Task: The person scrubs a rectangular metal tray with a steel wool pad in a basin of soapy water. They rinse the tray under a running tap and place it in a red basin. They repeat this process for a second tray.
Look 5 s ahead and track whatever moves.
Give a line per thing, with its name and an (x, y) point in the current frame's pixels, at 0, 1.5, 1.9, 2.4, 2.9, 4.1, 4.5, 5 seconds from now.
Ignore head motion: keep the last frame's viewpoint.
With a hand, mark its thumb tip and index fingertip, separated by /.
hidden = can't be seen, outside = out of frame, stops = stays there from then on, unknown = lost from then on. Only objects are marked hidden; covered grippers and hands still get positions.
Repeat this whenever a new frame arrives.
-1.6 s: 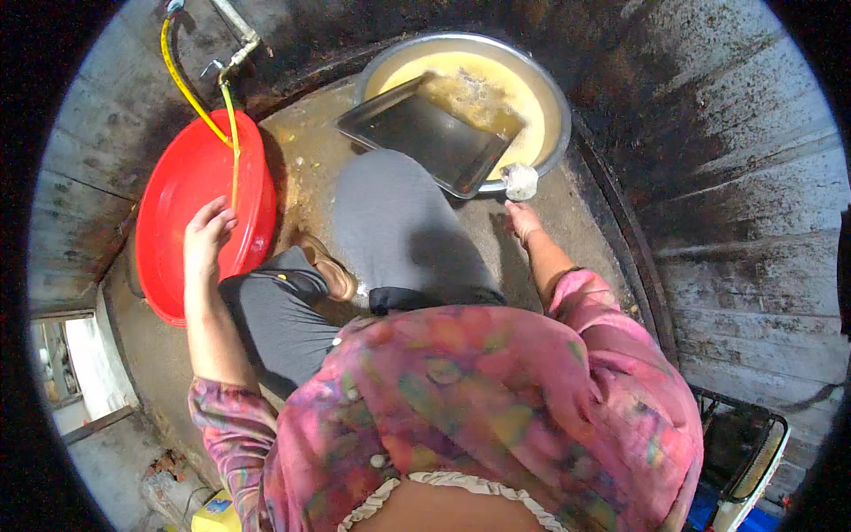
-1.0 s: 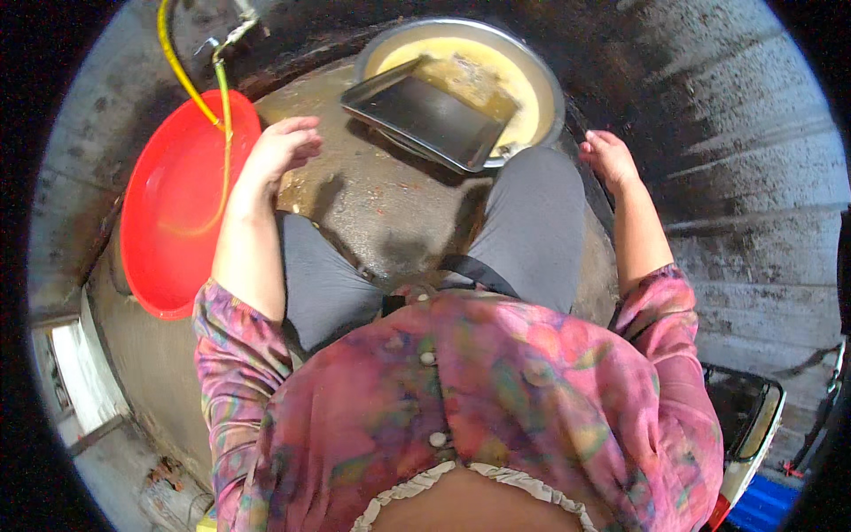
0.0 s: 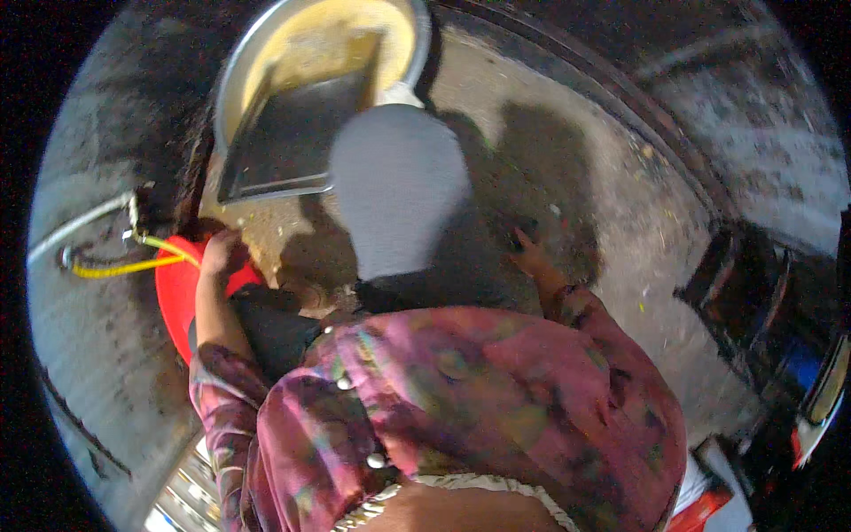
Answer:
rectangular metal tray: (295, 130) (247, 167) (246, 159) (229, 174) (231, 177) (241, 181) (236, 182) (230, 179)
steel wool pad: (519, 235) (392, 89) (233, 189) (378, 93) (193, 199) (241, 256) (389, 81) (221, 199)
left hand: (235, 234)/(242, 231) (220, 233)/(215, 217) (225, 229)/(221, 214) (210, 240)/(206, 223) (213, 246)/(211, 231) (218, 245)/(218, 236) (207, 242)/(207, 233) (202, 254)/(201, 240)
right hand: (509, 251)/(512, 232) (392, 94)/(392, 81) (251, 194)/(245, 183) (380, 96)/(375, 88) (211, 206)/(201, 203) (267, 243)/(257, 255) (393, 86)/(385, 83) (246, 197)/(232, 198)

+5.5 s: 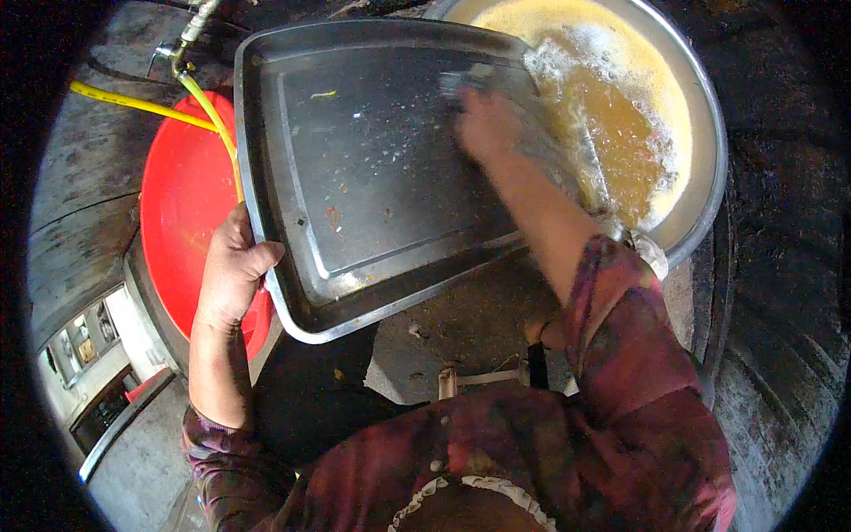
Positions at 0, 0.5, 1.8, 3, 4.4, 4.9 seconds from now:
rectangular metal tray: (406, 166) (391, 185) (406, 185) (416, 124) (745, 236) (456, 259)
steel wool pad: (463, 86) (529, 98) (583, 175) (547, 166) hidden (488, 337)
left hand: (278, 253)/(280, 208) (264, 283)/(271, 241) (281, 236)/(282, 213) (278, 178)/(273, 152) unknown
right hand: (463, 118)/(467, 94) (526, 115)/(527, 100) (589, 199)/(584, 176) (539, 186)/(543, 171) unknown

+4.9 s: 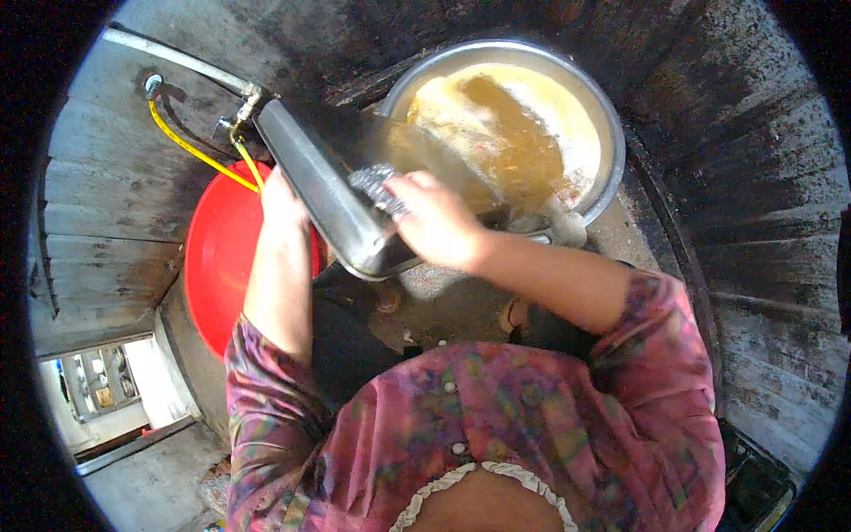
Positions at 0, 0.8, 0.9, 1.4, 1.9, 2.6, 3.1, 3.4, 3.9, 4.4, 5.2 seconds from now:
rectangular metal tray: (379, 186) (375, 175) (380, 172) (400, 176) (398, 176) (400, 177) (398, 179) (398, 180) (399, 179) (394, 176) (403, 191)
steel wool pad: (378, 188) (388, 153) (334, 173) (550, 190) (371, 175) (462, 158) (521, 169) (492, 147) (454, 140) (334, 198) (398, 145)
left hand: (289, 155)/(303, 143) (286, 221)/(300, 216) (290, 216)/(304, 212) (314, 220)/(325, 218) (314, 220)/(325, 218) (318, 219)/(328, 218) (319, 223)/(329, 219) (319, 224)/(329, 221) (323, 225)/(334, 222) (326, 225)/(338, 222) (321, 241)/(332, 239)
right hand: (402, 214)/(390, 183) (387, 172)/(392, 159) (340, 185)/(337, 170) (545, 190)/(552, 190) (379, 192)/(374, 181) (456, 166)/(457, 164) (522, 174)/(527, 171) (488, 156)/(491, 152) (453, 149)/(453, 148) (348, 211)/(339, 203) (406, 152)/(405, 151)

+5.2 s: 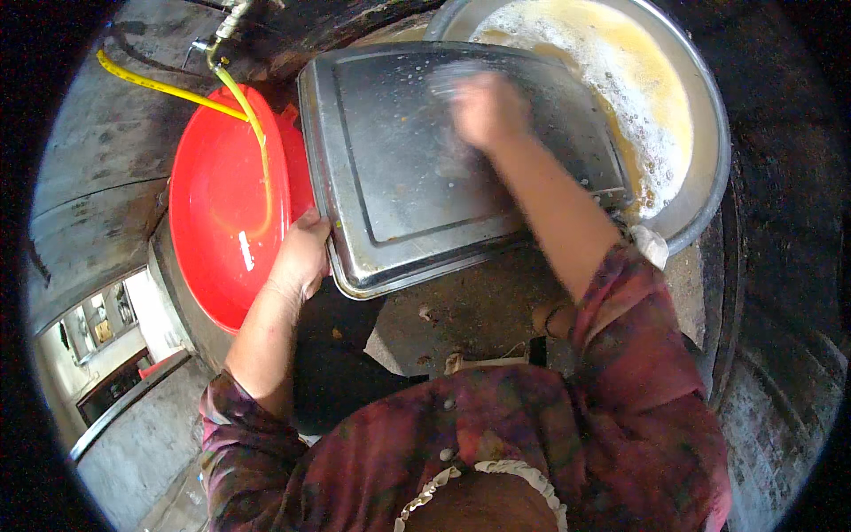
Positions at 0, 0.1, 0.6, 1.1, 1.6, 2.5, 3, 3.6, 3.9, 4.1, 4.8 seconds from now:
rectangular metal tray: (455, 153) (458, 154) (462, 155) (468, 158) (461, 142) (451, 128) (444, 100) (541, 80) (554, 91) (571, 121) (674, 144)
steel wool pad: (456, 81) (367, 103) (395, 104) (392, 115) (572, 120) (485, 115) (494, 97) hidden hidden outside outside
left hand: (327, 218)/(343, 211) (327, 220)/(342, 212) (334, 221)/(349, 211) (335, 226)/(351, 217) (339, 204)/(357, 195) (312, 178)/(332, 173) (289, 159)/(295, 167) (297, 196)/(295, 198) (302, 124)/(312, 128) outside outside
right hand: (468, 94)/(464, 91) (377, 119)/(376, 110) (410, 123)/(410, 111) (399, 133)/(399, 126) (566, 127)/(567, 120) (484, 137)/(490, 122) (485, 127)/(497, 99) unknown

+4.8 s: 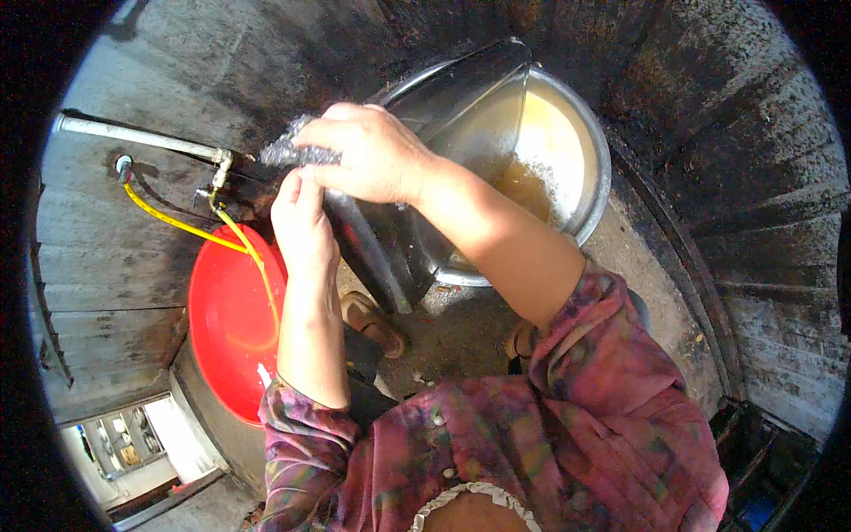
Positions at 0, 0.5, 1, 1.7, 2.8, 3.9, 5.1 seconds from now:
rectangular metal tray: (419, 173) (391, 245) (417, 267) (432, 266) (432, 270) (436, 267) (436, 263)
steel wool pad: (298, 146) (332, 128) (332, 257) (366, 220) (392, 169) (421, 175) (452, 158)
left hand: (312, 166)/(325, 164) (244, 284)/(262, 261) (289, 295)/(300, 291) (317, 313)/(327, 307) (316, 329)/(326, 322) (317, 321)/(327, 316) (312, 322)/(323, 316)
right hand: (315, 171)/(306, 140) (343, 142)/(340, 127) (342, 270)/(338, 258) (370, 231)/(369, 225) (397, 176)/(394, 168) (423, 183)/(423, 178) (455, 168)/(455, 159)

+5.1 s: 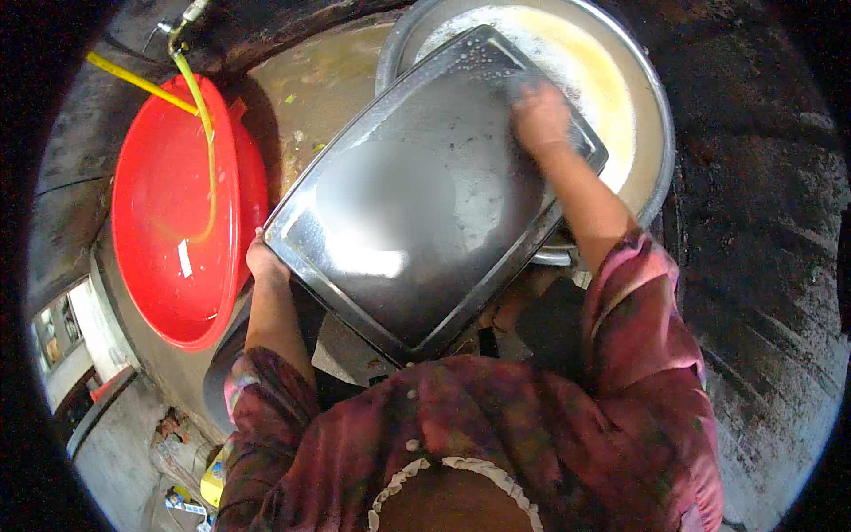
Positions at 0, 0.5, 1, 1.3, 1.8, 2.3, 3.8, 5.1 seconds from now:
rectangular metal tray: (436, 193) (424, 195) (440, 192) (436, 193) (543, 122) (690, 198) (575, 126) (748, 162)
steel wool pad: (523, 89) (481, 35) (281, 223) (337, 184) (278, 30) (723, 9) (630, 50) hidden
left hand: (259, 228)/(274, 221) (262, 231)/(278, 223) (271, 212)/(286, 204) (261, 182)/(279, 178) (264, 52)/(304, 0) outside outside (383, 158)/(386, 123)
right hand: (522, 103)/(524, 91) (472, 51)/(474, 34) (305, 234)/(291, 215) (350, 229)/(328, 196) unknown

